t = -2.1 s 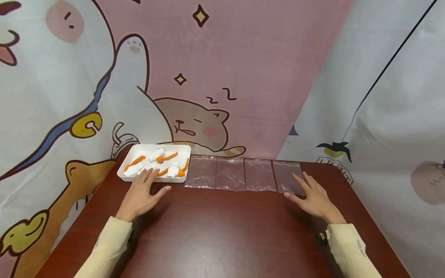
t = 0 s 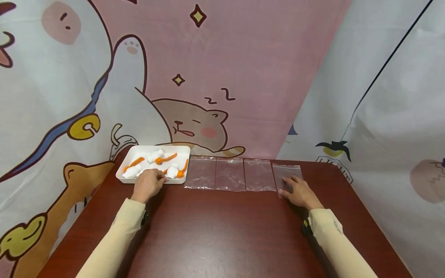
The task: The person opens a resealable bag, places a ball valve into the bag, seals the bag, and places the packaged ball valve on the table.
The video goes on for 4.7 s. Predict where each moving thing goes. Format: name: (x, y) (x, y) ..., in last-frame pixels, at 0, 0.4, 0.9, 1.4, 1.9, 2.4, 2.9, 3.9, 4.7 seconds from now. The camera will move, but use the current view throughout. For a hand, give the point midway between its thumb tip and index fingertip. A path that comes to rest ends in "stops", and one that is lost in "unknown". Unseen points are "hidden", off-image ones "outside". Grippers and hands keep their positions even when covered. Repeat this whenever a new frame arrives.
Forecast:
clear resealable plastic bag: (287, 179) (289, 186) (290, 189) (291, 189) (290, 190) (290, 191) (290, 190) (294, 194) (298, 192)
right hand: (288, 186) (288, 192) (292, 190) (303, 175) (304, 182) (302, 183) (303, 181) (309, 182) (315, 176)

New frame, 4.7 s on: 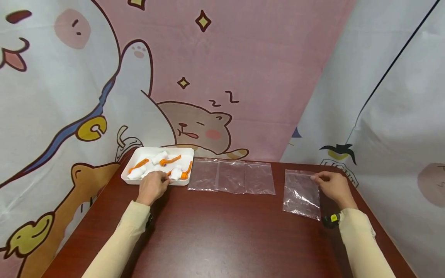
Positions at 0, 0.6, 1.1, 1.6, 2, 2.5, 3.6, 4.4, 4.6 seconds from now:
clear resealable plastic bag: (302, 195) (297, 189) (290, 183) (274, 183) (263, 186) (250, 192) (244, 211) (235, 200) (234, 201)
left hand: (174, 182) (174, 182) (174, 181) (175, 182) (177, 182) (197, 177) (237, 198) (237, 193) (238, 193)
right hand: (318, 179) (316, 172) (309, 168) (293, 167) (280, 169) (263, 174) (245, 191) (245, 191) (240, 193)

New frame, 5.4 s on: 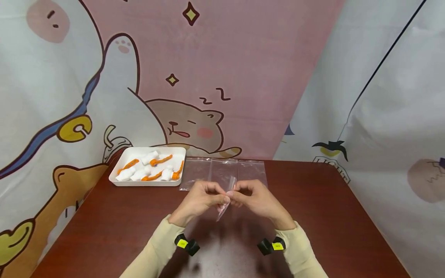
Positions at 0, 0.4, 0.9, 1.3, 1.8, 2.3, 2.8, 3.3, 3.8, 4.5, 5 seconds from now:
clear resealable plastic bag: (228, 202) (228, 202) (227, 204) (229, 204) (229, 202) (229, 205) (231, 202) (231, 203) (230, 202) (238, 203) (242, 201)
left hand: (234, 200) (234, 196) (231, 197) (227, 199) (221, 195) (219, 200) (223, 200) (221, 197) (217, 196) (217, 185) (197, 172)
right hand: (234, 199) (234, 197) (234, 198) (237, 199) (245, 197) (255, 200) (248, 193) (248, 195) (245, 193) (248, 182) (252, 180)

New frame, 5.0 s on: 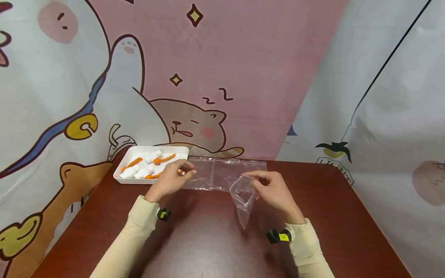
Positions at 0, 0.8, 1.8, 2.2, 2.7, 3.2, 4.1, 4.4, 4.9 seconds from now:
white ball valve with orange handle: (179, 171) (179, 171) (183, 172) (183, 169) (184, 163) (185, 156) (203, 154) (214, 154) (237, 159)
left hand: (200, 171) (183, 170) (181, 169) (183, 169) (182, 168) (184, 161) (201, 156) (211, 157) (228, 163)

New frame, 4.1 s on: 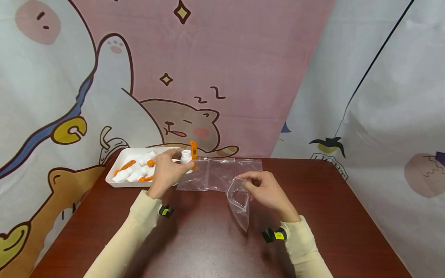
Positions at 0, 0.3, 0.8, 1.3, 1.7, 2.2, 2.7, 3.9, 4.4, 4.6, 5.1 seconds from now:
clear resealable plastic bag: (239, 202) (239, 202) (239, 202) (239, 203) (238, 204) (239, 206) (239, 207) (237, 200) (237, 201) (234, 201) (229, 193)
white ball valve with orange handle: (189, 157) (198, 157) (214, 163) (232, 172) (236, 179) (237, 184) (238, 189) (235, 198) (234, 200) (229, 204) (225, 197)
left hand: (194, 157) (203, 157) (221, 163) (240, 171) (244, 179) (244, 182) (245, 187) (237, 188) (238, 182) (236, 180) (229, 173)
right hand: (245, 182) (244, 182) (244, 181) (244, 182) (243, 180) (243, 181) (243, 181) (244, 181) (241, 184) (241, 186) (248, 195)

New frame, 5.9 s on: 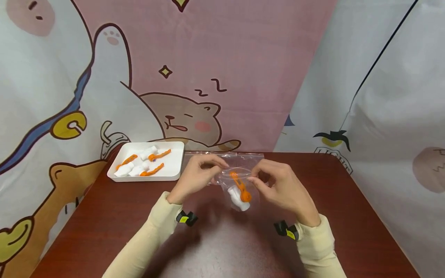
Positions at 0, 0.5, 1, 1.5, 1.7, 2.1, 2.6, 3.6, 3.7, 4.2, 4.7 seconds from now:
white ball valve with orange handle: (240, 195) (244, 197) (235, 194) (231, 190) (232, 191) (229, 191) (226, 194) (234, 200) (231, 199) (236, 201) (232, 202)
left hand: (228, 168) (227, 180) (229, 176) (227, 166) (226, 168) (225, 170) (235, 174) (242, 180) stops
right hand: (255, 181) (259, 177) (261, 176) (260, 173) (260, 173) (257, 174) (249, 176) (242, 184) stops

